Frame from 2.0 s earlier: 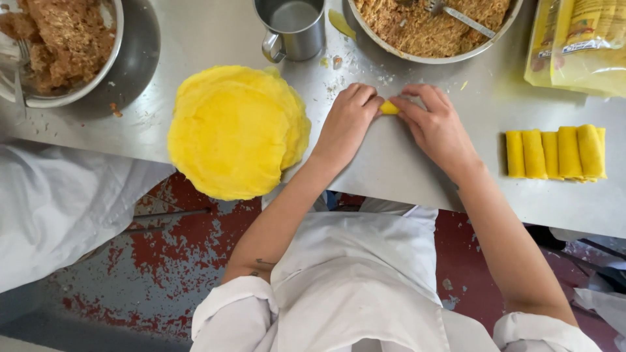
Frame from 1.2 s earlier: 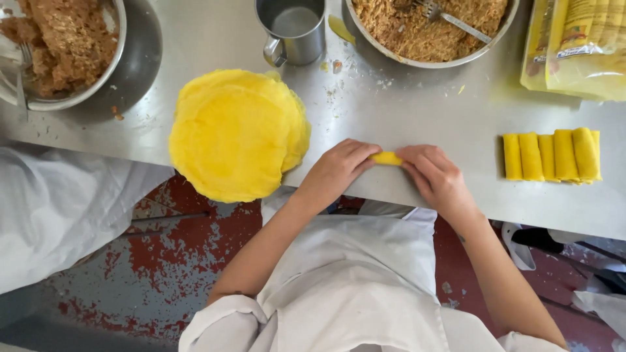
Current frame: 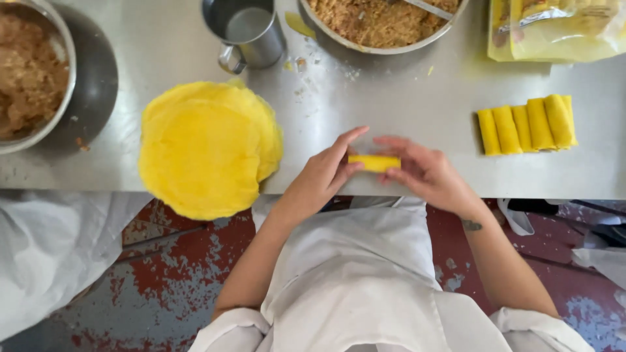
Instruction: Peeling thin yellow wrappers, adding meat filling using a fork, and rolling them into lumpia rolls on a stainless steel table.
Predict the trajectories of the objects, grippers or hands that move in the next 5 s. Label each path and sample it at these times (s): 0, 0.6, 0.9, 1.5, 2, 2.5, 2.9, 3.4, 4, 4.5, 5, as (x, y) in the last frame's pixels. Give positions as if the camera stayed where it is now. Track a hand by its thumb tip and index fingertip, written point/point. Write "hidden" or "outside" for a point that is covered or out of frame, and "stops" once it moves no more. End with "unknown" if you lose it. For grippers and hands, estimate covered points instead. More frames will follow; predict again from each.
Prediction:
yellow lumpia roll: (375, 163) (530, 123) (522, 125) stops
yellow lumpia wrapper: hidden hidden hidden hidden (294, 172) (317, 149) (322, 148) (322, 148) (322, 147) (323, 148) (330, 159)
left hand: (360, 166)/(365, 127) (325, 185)/(317, 141) (248, 189)/(232, 161) (238, 186)/(227, 172) (300, 232)/(309, 229) (345, 202)/(341, 178) (375, 167)/(370, 162) (377, 167)/(373, 161) (372, 165)/(370, 165) (362, 160)/(361, 160) (348, 164)/(339, 157)
right hand: (391, 171)/(379, 138) (534, 141)/(548, 126) (495, 138)/(537, 123) (320, 190)/(324, 167) (366, 166)/(329, 163) (384, 170)/(381, 151) (382, 172)/(381, 152) (384, 165)/(380, 160) (383, 165)/(380, 161) (380, 170)/(387, 148) (381, 178)/(384, 145)

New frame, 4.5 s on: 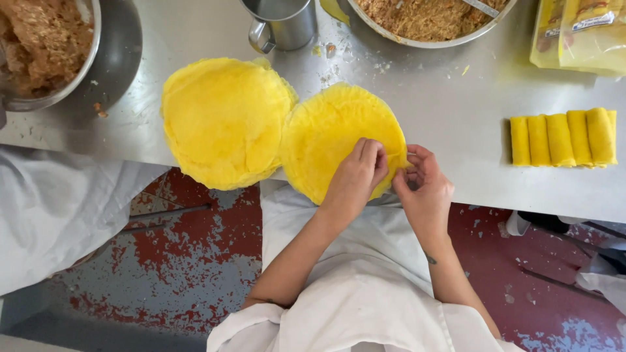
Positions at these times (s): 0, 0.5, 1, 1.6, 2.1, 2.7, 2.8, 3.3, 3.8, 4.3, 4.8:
yellow lumpia wrapper: (343, 143) (349, 155) (351, 164) (294, 195) (122, 246) (357, 140) (356, 142) (355, 140) (355, 142) (364, 156) (372, 162)
yellow lumpia wrapper: hidden hidden hidden (416, 180) (259, 143) (219, 122) stops
left hand: (382, 159)/(381, 159) (367, 162)/(359, 153) (377, 160)/(369, 155) (226, 165)/(226, 168) (54, 269)/(47, 252) (378, 163)/(381, 143) (386, 171)/(391, 161) (399, 169)/(395, 160) (403, 175)/(397, 159) (374, 157)/(369, 154) (399, 155)/(392, 138)
right hand: (400, 172)/(410, 150) (399, 180)/(407, 146) (393, 162)/(393, 148) (456, 161)/(453, 176) (301, 123)/(300, 130) (421, 170)/(404, 165) (419, 169)/(405, 165) (409, 174)/(407, 167) (409, 170)/(411, 170) (430, 169)/(426, 163) (402, 160)/(412, 139)

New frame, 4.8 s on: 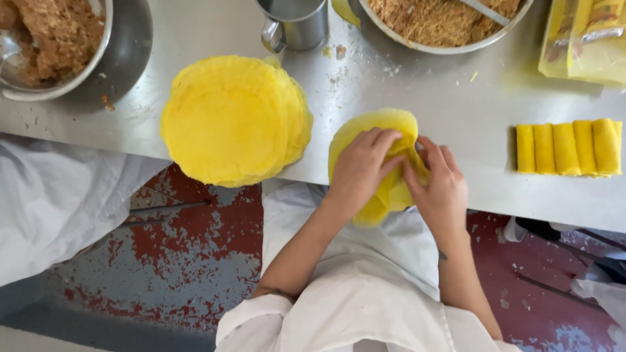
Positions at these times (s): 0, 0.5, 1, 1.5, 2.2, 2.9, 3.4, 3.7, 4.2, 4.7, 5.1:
yellow lumpia wrapper: (377, 164) (347, 151) (124, 249) (325, 221) (380, 250) (391, 220) (404, 152) (400, 136) (395, 139) (399, 141) (401, 139)
yellow lumpia wrapper: hidden (452, 171) (300, 150) (238, 111) stops
left hand: (404, 158)/(398, 141) (291, 124)/(297, 129) (29, 279)/(63, 254) (317, 232)/(319, 202) (358, 237)/(357, 227) (373, 219)/(366, 195) (372, 142)/(374, 99) (407, 152)/(404, 117) (401, 185)/(413, 165) (405, 179)/(370, 123) (400, 182)/(369, 123)
right hand: (407, 163)/(418, 142) (505, 147)/(509, 186) (336, 154)/(318, 141) (323, 228)/(319, 206) (406, 246)/(411, 250) (426, 212)/(430, 222) (445, 140)/(449, 145) (413, 134)/(415, 102) (267, 25)/(286, 2) (402, 138)/(392, 102) (417, 66)/(418, 62)

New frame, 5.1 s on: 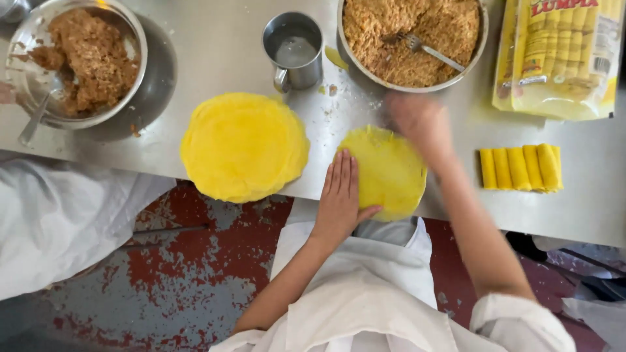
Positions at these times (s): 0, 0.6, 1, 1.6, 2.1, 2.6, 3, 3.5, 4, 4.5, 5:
yellow lumpia wrapper: (383, 172) (384, 174) (384, 174) (381, 176) (382, 176) (380, 175) (380, 161) (383, 158) (387, 159) (384, 156) (383, 155)
metal fork: (433, 53) (439, 53) (433, 84) (401, 198) (401, 195) (440, 133) (438, 60) stops
left hand: (384, 209)/(355, 159) (387, 208)/(363, 162) (387, 207)/(364, 161) (369, 210)/(362, 170) (369, 207)/(363, 170) (372, 209)/(381, 205) (385, 188)/(383, 158) (365, 180)/(368, 169) (365, 171)/(359, 150) (378, 186)/(376, 173) (378, 185)/(379, 162)
right hand: (394, 112)/(396, 108) (460, 62)/(444, 52) (441, 83)/(423, 81) (413, 207)/(403, 203) (405, 194)/(405, 191) (456, 140)/(459, 156) (395, 180)/(399, 144) (409, 181)/(397, 175) (400, 174)/(404, 178) (393, 184)/(411, 172) (390, 182)/(386, 171)

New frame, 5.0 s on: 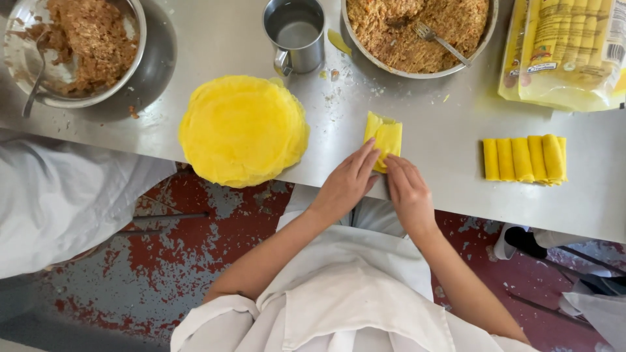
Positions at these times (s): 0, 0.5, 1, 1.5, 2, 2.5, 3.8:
yellow lumpia wrapper: (382, 143) (383, 142) (384, 137) (383, 133) (385, 123) (381, 178) (535, 159)
left hand: (376, 173)/(378, 149) (377, 171)/(377, 152) (380, 156)/(380, 149) (379, 144)/(381, 127) (382, 128)/(385, 125) (376, 179)/(374, 170) (257, 149)/(253, 147)
right hand: (388, 170)/(384, 159) (380, 172)/(385, 158) (382, 160)/(388, 148) (389, 141)/(387, 128) (393, 129)/(389, 119) (396, 177)/(394, 167) (516, 159)/(551, 148)

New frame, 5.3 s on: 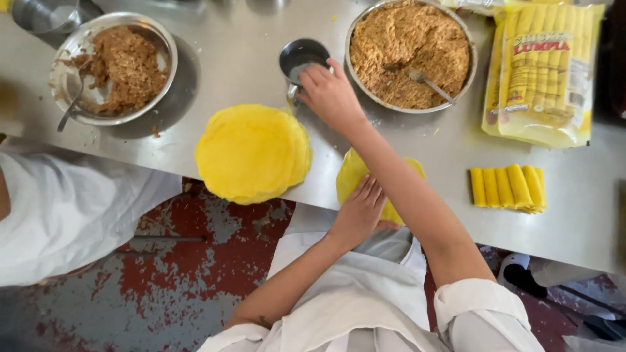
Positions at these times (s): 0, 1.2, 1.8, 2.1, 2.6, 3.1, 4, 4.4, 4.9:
metal fork: (432, 87) (431, 82) (406, 101) (398, 100) (394, 80) (425, 160) (449, 148) (443, 76) (426, 173)
portion of meat filling: hidden hidden hidden hidden hidden (408, 146) (380, 203) stops
left hand: (401, 229)/(386, 183) (390, 197)/(382, 168) (391, 198)/(383, 166) (391, 199)/(383, 167) (389, 200)/(383, 168) (364, 223)/(371, 181) (367, 227)/(367, 177) stops
right hand: (298, 95)/(301, 78) (450, 103)/(444, 91) (421, 113)/(406, 100) (412, 113)/(397, 98) (399, 104)/(389, 88) (430, 169)/(428, 151) (455, 149)/(453, 149) (463, 69)/(455, 74) (431, 175)/(429, 176)

